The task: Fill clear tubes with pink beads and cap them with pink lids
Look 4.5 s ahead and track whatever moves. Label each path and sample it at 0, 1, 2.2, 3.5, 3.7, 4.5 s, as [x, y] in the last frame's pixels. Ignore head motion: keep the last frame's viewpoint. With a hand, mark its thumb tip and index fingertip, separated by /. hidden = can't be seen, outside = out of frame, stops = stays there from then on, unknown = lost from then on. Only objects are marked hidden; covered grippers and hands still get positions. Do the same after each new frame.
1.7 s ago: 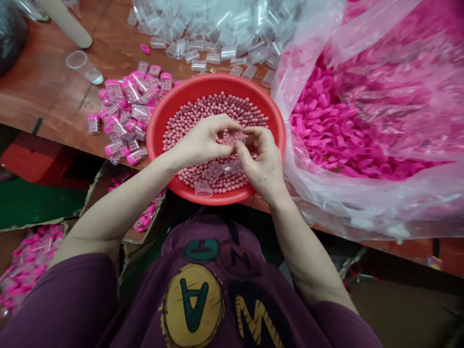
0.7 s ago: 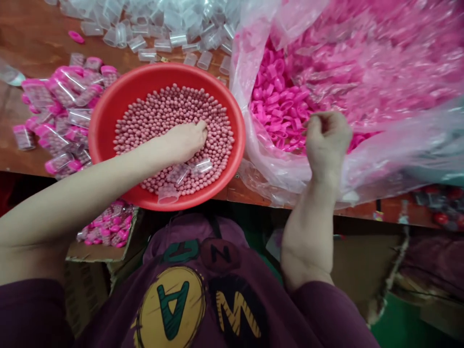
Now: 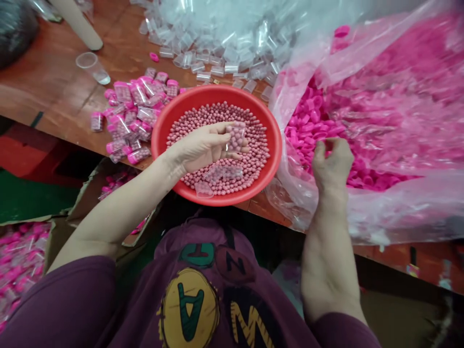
clear plastic tube: [236, 136] [223, 156] [219, 149] [229, 161] [216, 147] hidden
pink lid: hidden [232, 145] [226, 139] [239, 156] [222, 138] hidden
clear plastic tube: [232, 172] [232, 172] [232, 172] [232, 172] [228, 172] [213, 170]
left hand: [242, 133]/[244, 128] [230, 144]/[228, 146] [229, 145]/[228, 145] [234, 154]/[233, 157] [225, 137]/[222, 140] unknown
right hand: [315, 142]/[318, 144] [235, 154]/[224, 143] [227, 145]/[224, 139] [251, 114]/[227, 117] [216, 151]/[224, 118] [221, 172]/[210, 166]

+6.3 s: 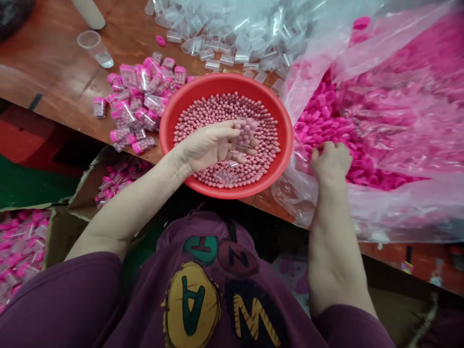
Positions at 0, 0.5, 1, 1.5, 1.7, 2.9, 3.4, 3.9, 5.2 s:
clear plastic tube: [245, 134] [234, 149] [229, 150] [228, 155] [229, 155] [230, 146] [225, 147] [230, 147] [226, 146]
pink flip-top lid: hidden [259, 116] [242, 130] [237, 137] [240, 138] [242, 119] [240, 129] [243, 135] [234, 129]
left hand: [246, 131]/[256, 126] [244, 133]/[244, 145] [245, 137]/[245, 145] [245, 141]/[243, 152] [248, 138]/[241, 151] [244, 135]/[243, 138] [252, 139]/[242, 149] [248, 148]/[247, 156] [248, 128]/[237, 142]
right hand: [313, 151]/[323, 149] [274, 132]/[264, 126] [256, 141]/[250, 135] [245, 145]/[244, 140] [250, 144]/[244, 143] [250, 129]/[251, 124] [244, 139]/[243, 136] [247, 143]/[236, 135] [237, 146]/[235, 128]

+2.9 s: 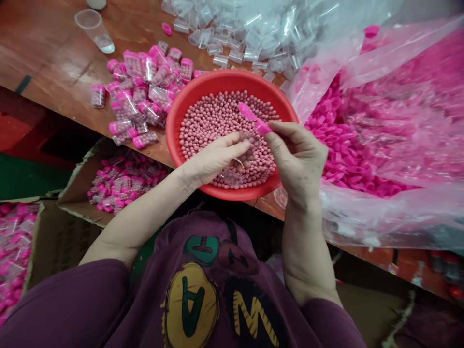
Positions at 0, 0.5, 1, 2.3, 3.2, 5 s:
clear plastic tube: [247, 148] [247, 152] [250, 152] [243, 150] [251, 154] [84, 80]
pink flip-top lid: [255, 120] [254, 130] [256, 137] [247, 130] [260, 137] [73, 83]
clear plastic tube: [235, 175] hidden hidden hidden hidden [239, 158]
left hand: [257, 137]/[255, 140] [268, 142]/[253, 151] [259, 150]/[258, 158] [262, 129]/[249, 144] [269, 137]/[254, 152] [191, 191]/[187, 195]
right hand: [266, 131]/[265, 125] [259, 141]/[256, 138] [261, 146]/[249, 136] [249, 148]/[248, 129] [233, 170]/[265, 120] [234, 161]/[230, 153]

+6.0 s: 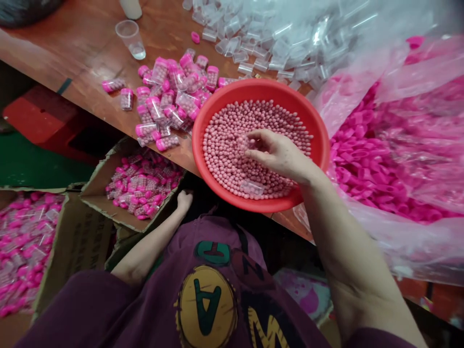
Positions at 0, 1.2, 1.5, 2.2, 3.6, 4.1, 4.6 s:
clear plastic tube: [244, 144] [257, 146] [263, 138] [277, 150] [275, 154] [271, 154] [283, 162]
pink lid: hidden hidden hidden [344, 168] [289, 142] [281, 142] [294, 152]
left hand: [191, 184]/[191, 186] [259, 139]/[268, 138] [264, 122]/[272, 128] [280, 154]/[283, 144] [305, 144]/[287, 153] [302, 140]/[279, 153] [317, 155]/[288, 163]
right hand: [244, 152]/[241, 142] [267, 153]/[271, 150] [336, 161]/[326, 158] [360, 150]/[346, 148] [298, 143]/[287, 142] [288, 151]/[274, 142] [296, 155]/[293, 137]

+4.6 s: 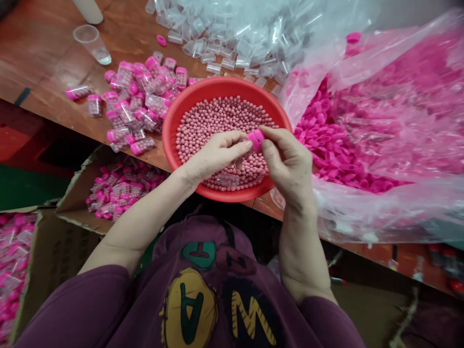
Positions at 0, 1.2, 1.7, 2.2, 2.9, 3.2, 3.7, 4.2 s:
clear plastic tube: [246, 150] [243, 139] hidden hidden hidden hidden hidden hidden
pink lid: [255, 140] [247, 128] hidden hidden hidden hidden hidden hidden
clear plastic tube: [228, 180] [228, 180] [229, 153] [230, 153] [219, 163] [216, 166] [230, 147] [243, 130]
left hand: [271, 140]/[252, 151] [255, 128]/[244, 145] [226, 95]/[222, 93] [234, 129]/[234, 119] [241, 107]/[245, 138] [247, 112]/[244, 141] [214, 108]/[215, 115] [239, 128]/[244, 127]
right hand: [257, 143]/[255, 127] [225, 146]/[237, 120] [222, 160]/[226, 146] [230, 161]/[222, 137] [219, 171]/[225, 169] [221, 176]/[220, 174] [228, 154]/[223, 154] [228, 135]/[243, 119]

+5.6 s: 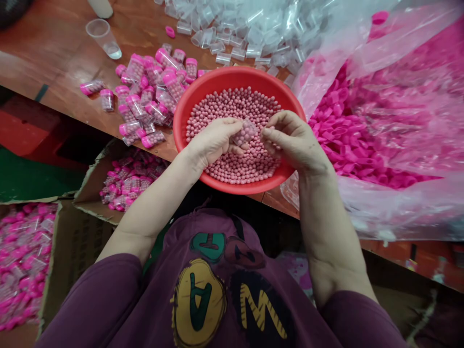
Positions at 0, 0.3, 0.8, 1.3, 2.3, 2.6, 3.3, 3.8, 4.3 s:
clear plastic tube: [246, 132] [251, 123] [250, 136] [252, 138] [246, 124] [248, 124] [260, 136] [267, 138] [265, 140]
pink lid: hidden hidden hidden hidden [270, 125] [266, 134] [267, 121] [276, 124] [275, 128]
left hand: [245, 123]/[250, 128] [260, 110]/[258, 116] [260, 132]/[257, 132] [258, 134]/[259, 133] [264, 130]/[253, 122] [265, 131]/[253, 122] [281, 119]/[268, 133] [288, 121]/[276, 135] [281, 128]/[270, 140]
right hand: [259, 128]/[265, 128] [326, 109]/[315, 119] [323, 148]/[321, 142] [333, 144]/[334, 138] [266, 131]/[267, 124] [260, 139]/[258, 128] [274, 118]/[264, 124] [286, 139]/[278, 118] [254, 149]/[270, 114]

